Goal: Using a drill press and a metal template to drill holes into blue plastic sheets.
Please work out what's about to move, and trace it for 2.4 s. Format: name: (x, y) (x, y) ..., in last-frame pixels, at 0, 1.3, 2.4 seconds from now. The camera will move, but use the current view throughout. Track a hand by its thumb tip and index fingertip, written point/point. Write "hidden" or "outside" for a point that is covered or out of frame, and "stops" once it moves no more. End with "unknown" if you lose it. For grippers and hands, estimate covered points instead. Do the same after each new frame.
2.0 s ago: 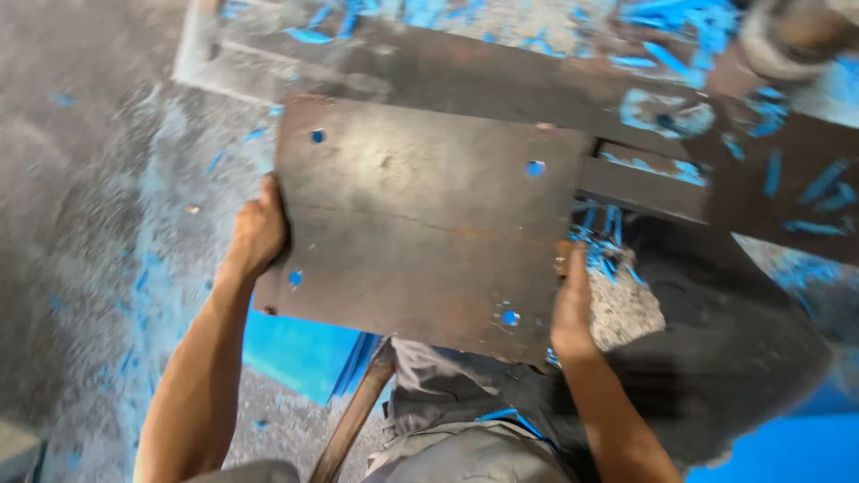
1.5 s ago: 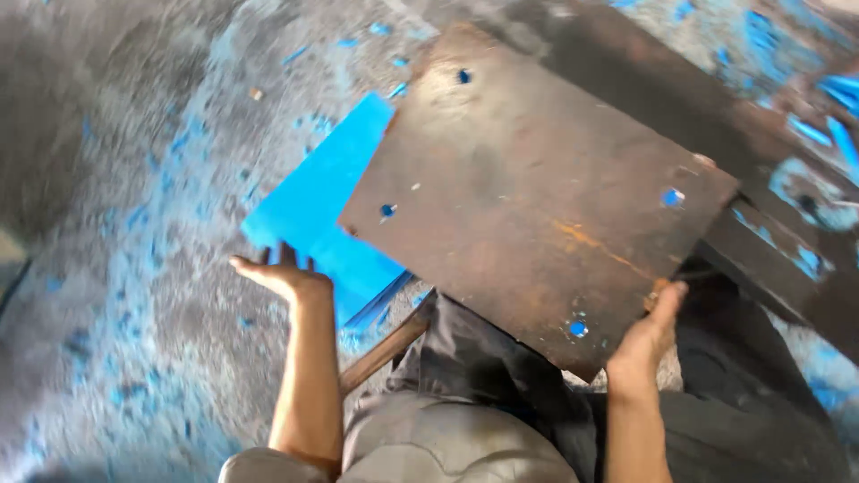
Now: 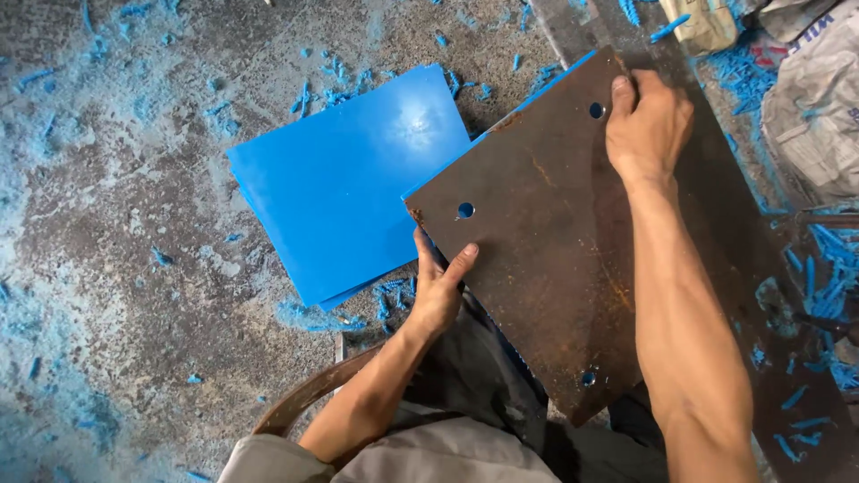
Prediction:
rusty metal template with four holes: (550, 235) (581, 243) (633, 280)
left hand: (470, 250)/(422, 223) (455, 217)/(424, 188) (553, 232)/(563, 215)
right hand: (620, 77)/(629, 74) (639, 356)/(655, 343) outside

